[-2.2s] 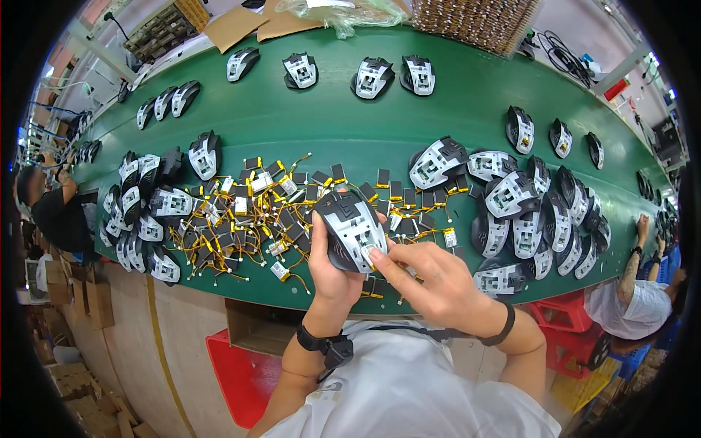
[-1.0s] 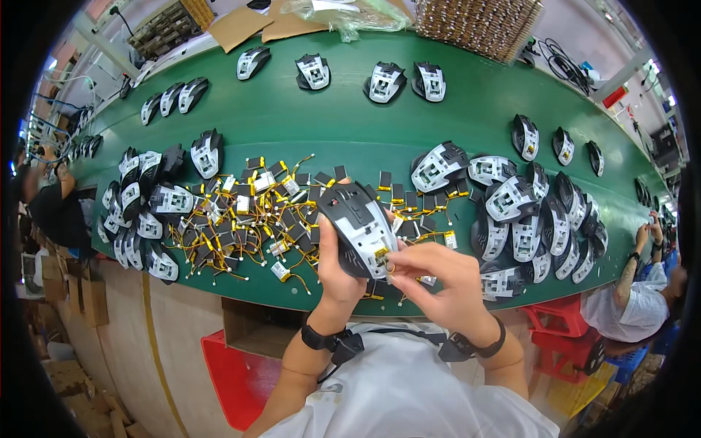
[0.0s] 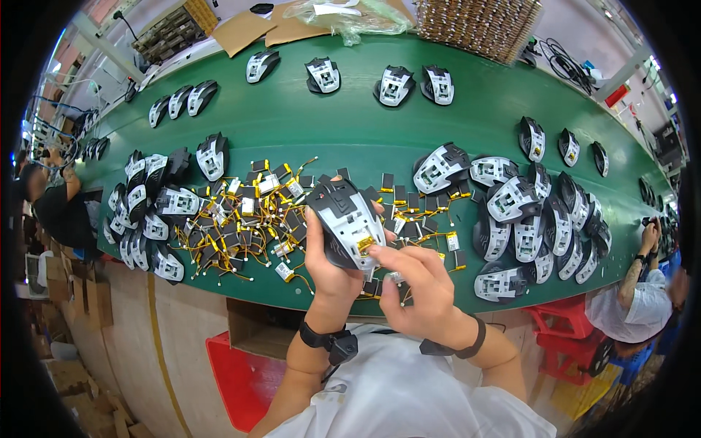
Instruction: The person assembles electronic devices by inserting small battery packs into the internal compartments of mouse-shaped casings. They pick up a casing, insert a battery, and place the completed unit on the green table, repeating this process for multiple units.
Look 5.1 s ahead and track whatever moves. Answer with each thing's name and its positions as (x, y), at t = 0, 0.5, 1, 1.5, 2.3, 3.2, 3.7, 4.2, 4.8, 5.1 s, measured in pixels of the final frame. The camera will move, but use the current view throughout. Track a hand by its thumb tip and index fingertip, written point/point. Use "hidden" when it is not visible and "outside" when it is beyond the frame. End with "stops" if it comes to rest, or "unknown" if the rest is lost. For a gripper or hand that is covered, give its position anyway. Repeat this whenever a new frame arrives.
black and silver mouse casing: (347, 224) (355, 231) (353, 215) (444, 154) (500, 115) stops
black and silver mouse casing: (437, 84) (437, 84) (437, 84) (437, 84) hidden (398, 186) (387, 222) (364, 228) (374, 237) (371, 234)
small battery pack with yellow tape and wires: (367, 245) (378, 255) (370, 237) (430, 187) (502, 122) stops
small battery pack with yellow tape and wires: hidden hidden hidden hidden hidden (425, 265) (396, 274) stops
left hand: (305, 211)/(346, 183) (308, 217)/(346, 185) (307, 202)/(353, 176) (452, 134)/(440, 126) (464, 79)/(437, 57) (347, 149)/(375, 155) (378, 246)/(404, 199) (370, 264)/(357, 188) (376, 269)/(363, 195) (361, 263)/(360, 194)
right hand: (390, 284)/(380, 260) (394, 274)/(375, 254) (395, 269)/(377, 245) (467, 236)/(466, 201) (467, 281)/(467, 263) (438, 272)/(429, 272) (412, 268)/(413, 268) (405, 259)/(408, 261) (400, 261)/(408, 262) (402, 249)/(411, 249)

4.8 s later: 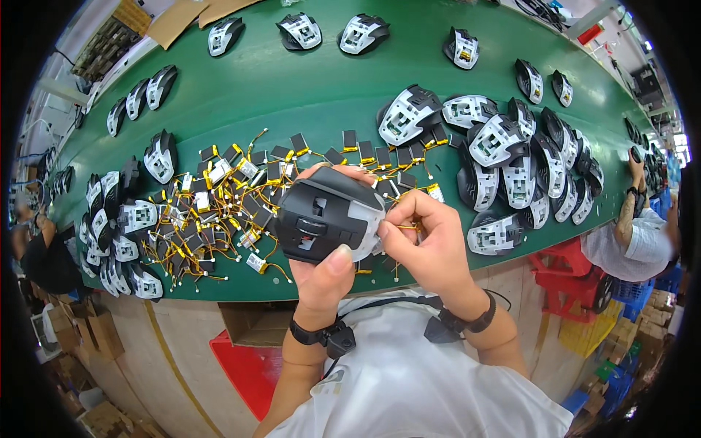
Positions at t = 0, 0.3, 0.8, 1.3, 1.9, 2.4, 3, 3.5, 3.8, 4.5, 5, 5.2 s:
black and silver mouse casing: (331, 219) (328, 216) (312, 218) (314, 217) (318, 221) (327, 217) (332, 215) (332, 215) (345, 221) (343, 198) (353, 196) (356, 193)
small battery pack with yellow tape and wires: (378, 246) (378, 247) (377, 247) (382, 248) (376, 248) (375, 247) (377, 247) (377, 248) (379, 250) (424, 199) (401, 208) (396, 222)
left hand: (348, 252)/(319, 162) (328, 248)/(316, 161) (314, 252)/(319, 163) (314, 249)/(315, 164) (337, 249)/(308, 164) (334, 247)/(311, 166) (336, 241)/(327, 168) (326, 240)/(324, 169) (357, 247)/(326, 171) (313, 212)/(334, 163) (319, 205)/(353, 160) (320, 200)/(353, 156)
right hand: (379, 231)/(388, 231) (379, 216)/(389, 215) (376, 228)/(366, 220) (378, 232)/(368, 222) (373, 228)/(380, 227) (370, 230)/(379, 225) (371, 223)/(361, 217) (373, 229)/(365, 222) (373, 226)/(365, 222) (413, 211)/(423, 165) (414, 212)/(401, 175) (389, 234)/(393, 207)

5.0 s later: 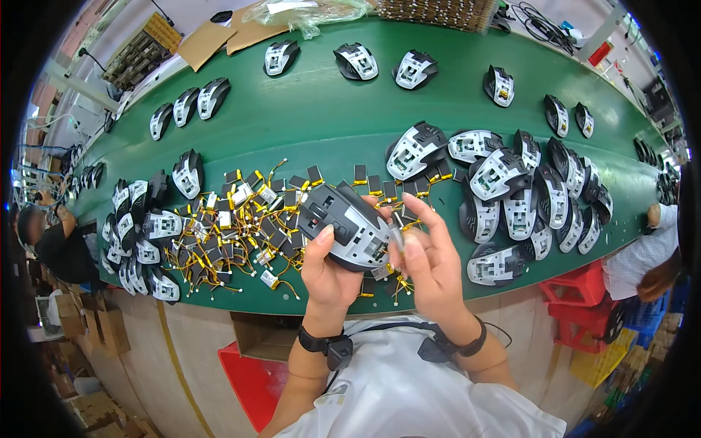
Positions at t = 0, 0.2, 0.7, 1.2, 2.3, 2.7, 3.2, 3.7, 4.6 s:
black and silver mouse casing: (345, 227) (347, 225) (340, 223) (339, 231) (351, 224) (351, 228) (352, 228) (362, 233) (372, 234)
small battery pack with yellow tape and wires: (398, 238) (393, 250) (386, 248) (383, 247) (374, 240) (376, 247) (378, 247) (387, 258) (392, 261)
left hand: (325, 232)/(358, 193) (326, 227)/(359, 189) (321, 232)/(339, 185) (342, 251)/(332, 191) (322, 212)/(359, 192) (325, 220)/(359, 195) (327, 220)/(360, 196) (334, 227)/(372, 203) (348, 215)/(386, 207)
right hand: (409, 242)/(400, 208) (387, 261)/(390, 236) (390, 254)/(396, 238) (392, 247)/(395, 242) (384, 261)/(381, 250) (389, 265)/(388, 254) (388, 269)/(387, 257) (392, 269)/(405, 242) (392, 272)/(391, 198)

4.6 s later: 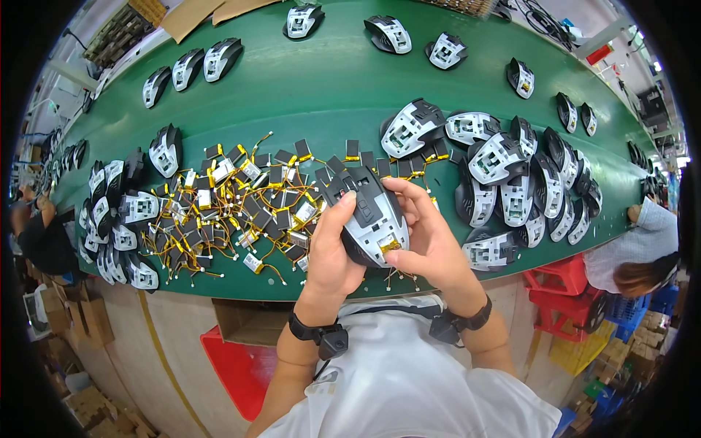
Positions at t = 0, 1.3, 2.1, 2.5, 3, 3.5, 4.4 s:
black and silver mouse casing: (367, 215) (368, 218) (370, 220) (371, 219) (366, 218) (355, 193) (529, 94)
black and silver mouse casing: (446, 50) (446, 50) (446, 50) (446, 50) (446, 50) (446, 50) (469, 62)
small battery pack with yellow tape and wires: (389, 245) (388, 249) (390, 252) (398, 249) (385, 249) (396, 222) hidden
left hand: (342, 194)/(382, 186) (332, 191)/(373, 187) (331, 193)/(371, 187) (341, 203)/(372, 192) (330, 193)/(368, 186) (340, 186)/(358, 162) (307, 217)/(314, 180)
right hand: (388, 257)/(388, 177) (392, 265)/(391, 189) (390, 272)/(391, 190) (393, 256)/(394, 185) (383, 259)/(389, 191) (386, 279)/(400, 185) (462, 52)/(471, 48)

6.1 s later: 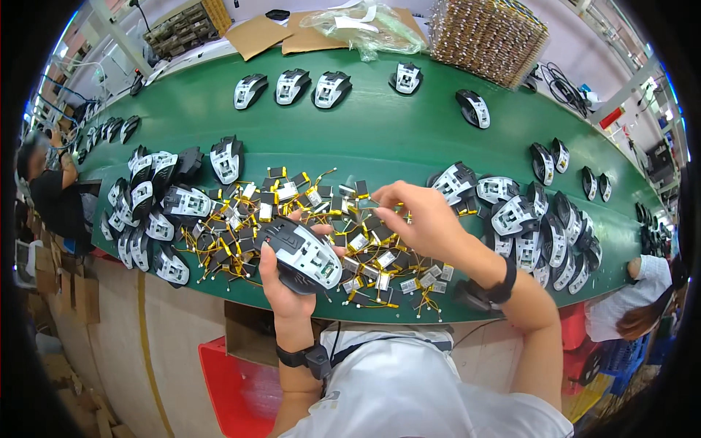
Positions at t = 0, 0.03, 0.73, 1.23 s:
black and silver mouse casing: (303, 254) (305, 254) (388, 287) (361, 251)
small battery pack with yellow tape and wires: hidden hidden (422, 235) (422, 250)
left hand: (261, 247)/(300, 213) (262, 247)/(301, 213) (392, 315)/(405, 246) (346, 245)/(368, 199)
right hand: (380, 214)/(388, 208) (384, 211)/(392, 206) (428, 243)/(428, 228) (451, 256)/(440, 235)

